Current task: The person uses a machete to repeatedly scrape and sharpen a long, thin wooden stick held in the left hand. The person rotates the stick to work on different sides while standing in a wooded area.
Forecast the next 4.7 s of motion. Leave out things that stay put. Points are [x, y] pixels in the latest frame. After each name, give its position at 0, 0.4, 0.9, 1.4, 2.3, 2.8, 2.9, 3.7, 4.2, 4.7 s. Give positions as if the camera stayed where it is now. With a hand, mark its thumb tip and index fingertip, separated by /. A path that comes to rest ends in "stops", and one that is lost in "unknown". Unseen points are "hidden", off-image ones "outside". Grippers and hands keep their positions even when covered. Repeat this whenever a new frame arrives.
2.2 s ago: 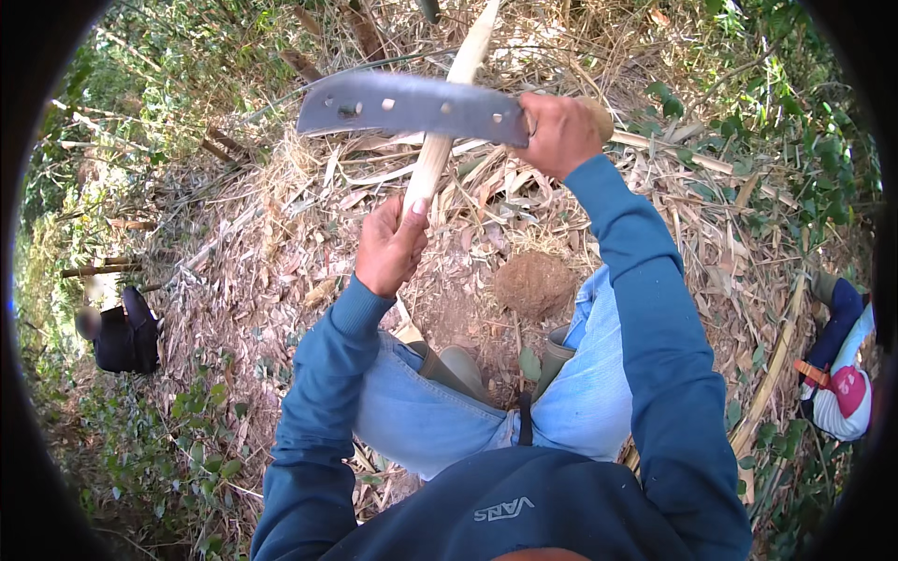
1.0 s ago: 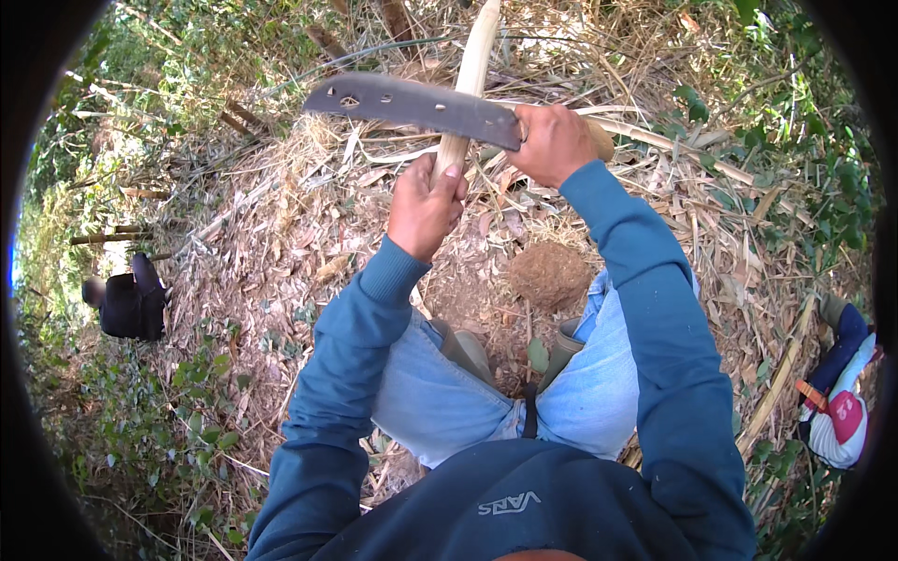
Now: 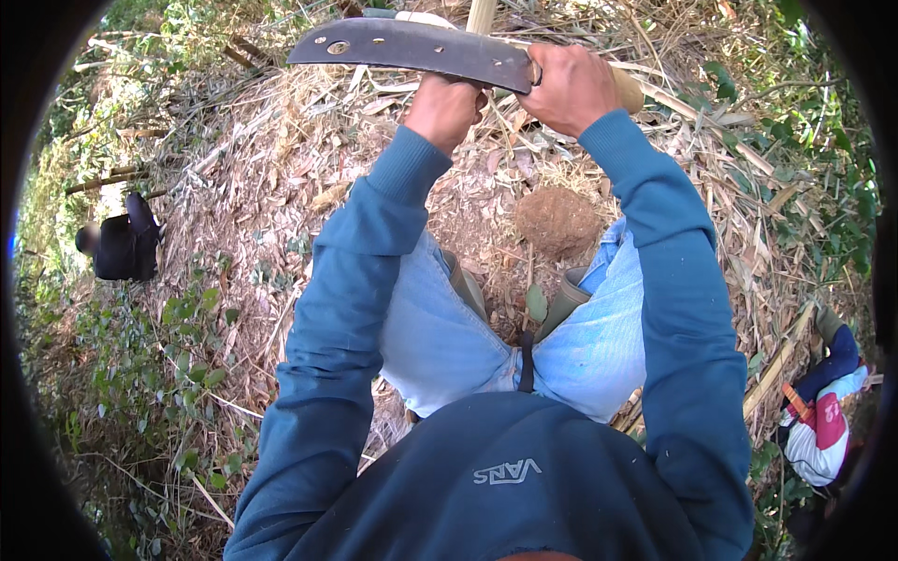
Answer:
machete with holed blade and wooden handle: [449, 55] [535, 3] outside [699, 50] [788, 367] [452, 471] [422, 420] [299, 106] hidden hidden
pointed pale bamboo stick: [480, 22] [496, 29] [505, 23] [478, 22] [231, 68] [150, 176] [156, 177] [180, 95] [230, 3] outside
left hand: [482, 79]/[489, 72] [483, 90]/[470, 52] [482, 93]/[466, 62] [473, 74]/[489, 83] [179, 158]/[209, 172] [130, 226]/[138, 241] [136, 211]/[144, 226] [166, 127]/[172, 133] [210, 23]/[215, 37] outside/[275, 2]
right hand: [517, 82]/[532, 66] [546, 26]/[564, 34] [546, 32]/[563, 34] [695, 40]/[697, 57] [812, 354]/[790, 380] [442, 404]/[446, 433] [385, 358]/[414, 396] [269, 94]/[303, 139] [229, 238]/[243, 251] [229, 138]/[237, 169]

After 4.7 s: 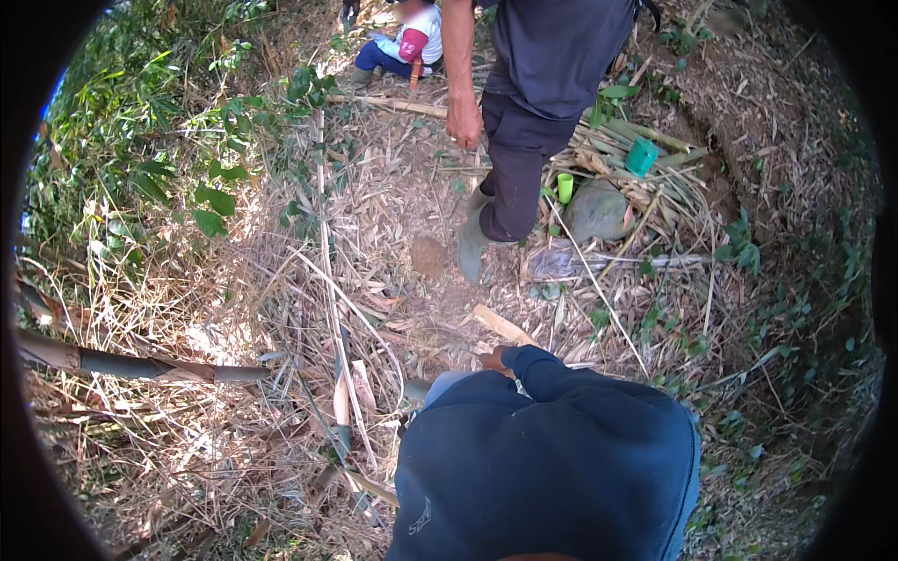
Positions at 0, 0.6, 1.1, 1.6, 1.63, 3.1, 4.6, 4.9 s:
machete with holed blade and wooden handle: hidden hidden hidden hidden hidden hidden [357, 362] [330, 407]
pointed pale bamboo stick: [372, 488] [367, 494] [370, 495] [365, 491] [364, 493] [468, 490] [417, 518] [328, 501]
left hand: [366, 470]/[377, 469] [364, 482]/[375, 482] [367, 494]/[377, 494] [365, 491]/[375, 492] [365, 491]/[375, 493] [482, 475]/[493, 472] [449, 505]/[445, 499] [377, 502]/[365, 493]
right hand: [479, 364]/[491, 368] [502, 384]/[505, 382] [483, 377]/[494, 378] [481, 377]/[487, 377] [481, 378]/[488, 378] [361, 324]/[362, 311] [384, 352]/[360, 337] [374, 404]/[368, 394]

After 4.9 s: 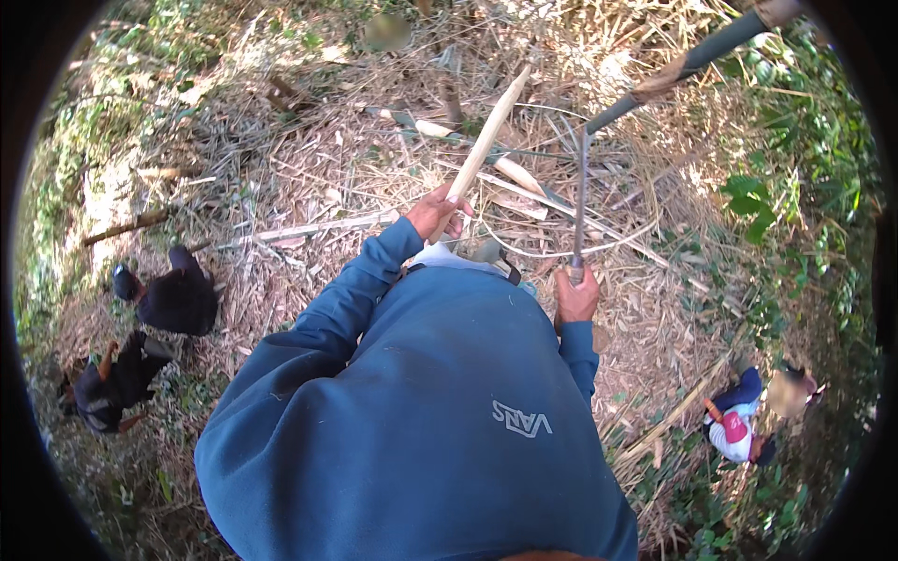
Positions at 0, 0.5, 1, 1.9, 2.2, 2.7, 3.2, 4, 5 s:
machete with holed blade and wooden handle: [579, 224] [498, 212] [550, 181] [594, 223] [527, 224] [600, 207] [642, 248] [565, 217] [611, 231]
pointed pale bamboo stick: [483, 143] [544, 171] [540, 188] [578, 166] [589, 193] [574, 206] [583, 195] [585, 219] [563, 218]
left hand: [456, 200]/[466, 187] [498, 232]/[511, 216] [492, 236]/[498, 220] [512, 208]/[519, 195] [527, 226]/[529, 221] [517, 242]/[519, 229] [512, 237]/[516, 221] [514, 254]/[531, 233] [510, 241]/[526, 220]
right hand: [560, 273]/[569, 269] [531, 257]/[547, 255] [559, 243]/[571, 246] [577, 275]/[586, 276] [556, 271]/[567, 277] [595, 265]/[603, 267] [611, 274]/[613, 282] [579, 275]/[591, 270] [585, 286]/[591, 289]

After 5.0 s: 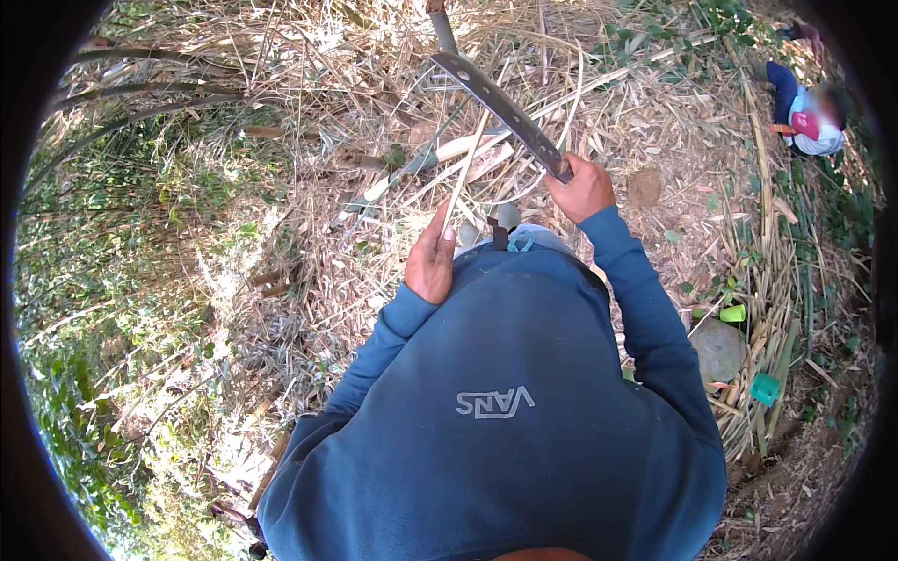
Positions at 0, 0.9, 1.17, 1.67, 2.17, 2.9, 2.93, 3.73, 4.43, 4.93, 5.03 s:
machete with holed blade and wooden handle: [515, 123] [480, 201] [486, 219] [496, 206] [511, 184] [482, 161] [483, 145] [528, 395] [543, 387] [622, 238] [643, 232]
pointed pale bamboo stick: [466, 167] [476, 140] [489, 148] [508, 142] [520, 142] [488, 235] [486, 247] [524, 361] [548, 371] stops
left hand: [451, 230]/[448, 201] [464, 229]/[460, 220] [469, 227]/[463, 209] [483, 230]/[478, 208] [499, 228]/[502, 217] [488, 311]/[501, 290] [489, 318]/[501, 296] [535, 399]/[550, 392] [559, 402]/[569, 398] [565, 421]/[559, 393] [562, 417]/[557, 389]
right hand: [550, 184]/[559, 179] [540, 220]/[541, 210] [557, 225]/[554, 210] [564, 212]/[567, 198] [571, 214]/[580, 203] [531, 193]/[536, 181] [531, 190]/[535, 178] [577, 379]/[571, 368] [578, 374]/[583, 361] [636, 273]/[647, 262] [655, 272]/[664, 260]

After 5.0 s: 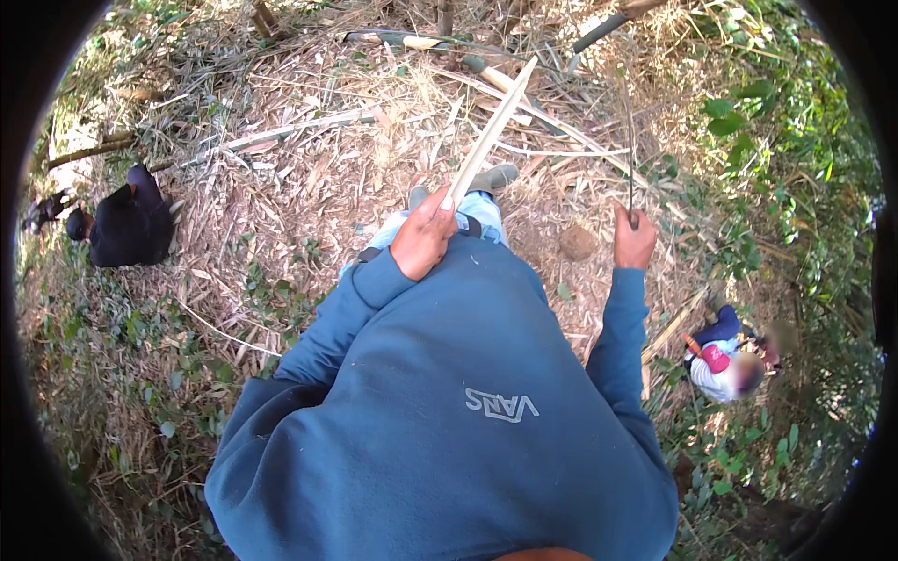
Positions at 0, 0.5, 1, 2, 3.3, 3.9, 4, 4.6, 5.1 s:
machete with holed blade and wooden handle: [631, 168] [453, 165] [474, 143] [487, 117] [465, 131] [451, 151] [472, 126] [461, 133] [536, 57]
pointed pale bamboo stick: [485, 144] [489, 133] [500, 122] [506, 125] [487, 117] [495, 115] [496, 119] [493, 116] [494, 126]
left hand: [451, 203]/[462, 187] [459, 184]/[471, 187] [460, 186]/[464, 166] [462, 191]/[466, 167] [450, 180]/[464, 166] [451, 185]/[468, 171] stops
right hand: [612, 204]/[619, 211] [503, 175]/[522, 174] [530, 150]/[543, 153] [531, 149]/[550, 152] [502, 161]/[522, 164] [512, 164]/[531, 162] [519, 157]/[538, 154] [523, 141]/[535, 136] [557, 112]/[566, 108]

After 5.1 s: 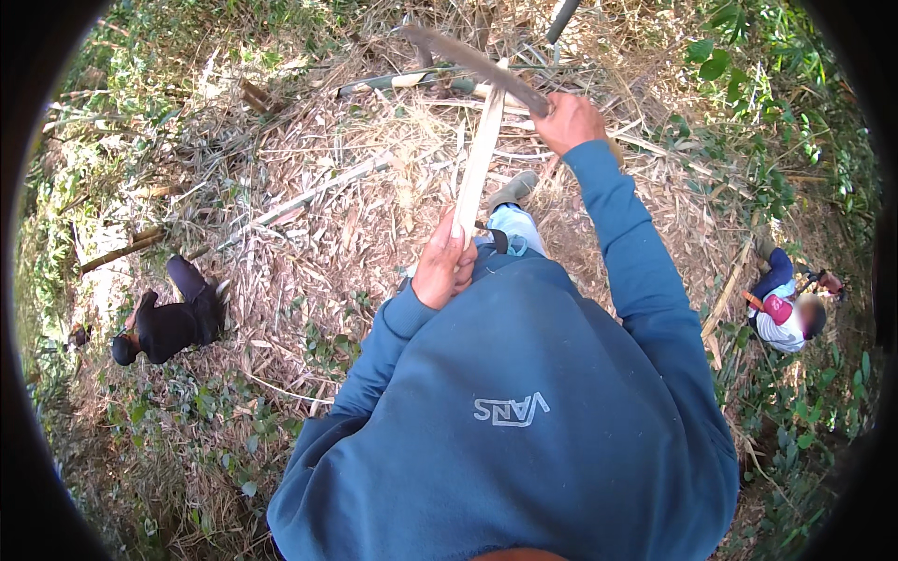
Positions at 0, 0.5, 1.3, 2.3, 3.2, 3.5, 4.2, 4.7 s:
machete with holed blade and wooden handle: [498, 77] [447, 156] [536, 72] [462, 139] [486, 128] [490, 127] [480, 194] [489, 191]
pointed pale bamboo stick: [478, 160] [470, 150] [474, 154] [470, 135] [482, 127] [485, 133] [480, 126] [499, 121]
left hand: [456, 227]/[470, 210] [451, 218]/[468, 221] [455, 207]/[468, 185] [456, 219]/[456, 192] [473, 218]/[465, 190] [472, 225]/[464, 194] [470, 218]/[460, 192] [478, 229]/[467, 197]
right hand: [536, 123]/[544, 116] [501, 174]/[516, 172] [542, 97]/[554, 98] [509, 163]/[531, 156] [529, 163]/[554, 165] [534, 156]/[556, 150] [529, 185]/[552, 187] [532, 172]/[566, 170]

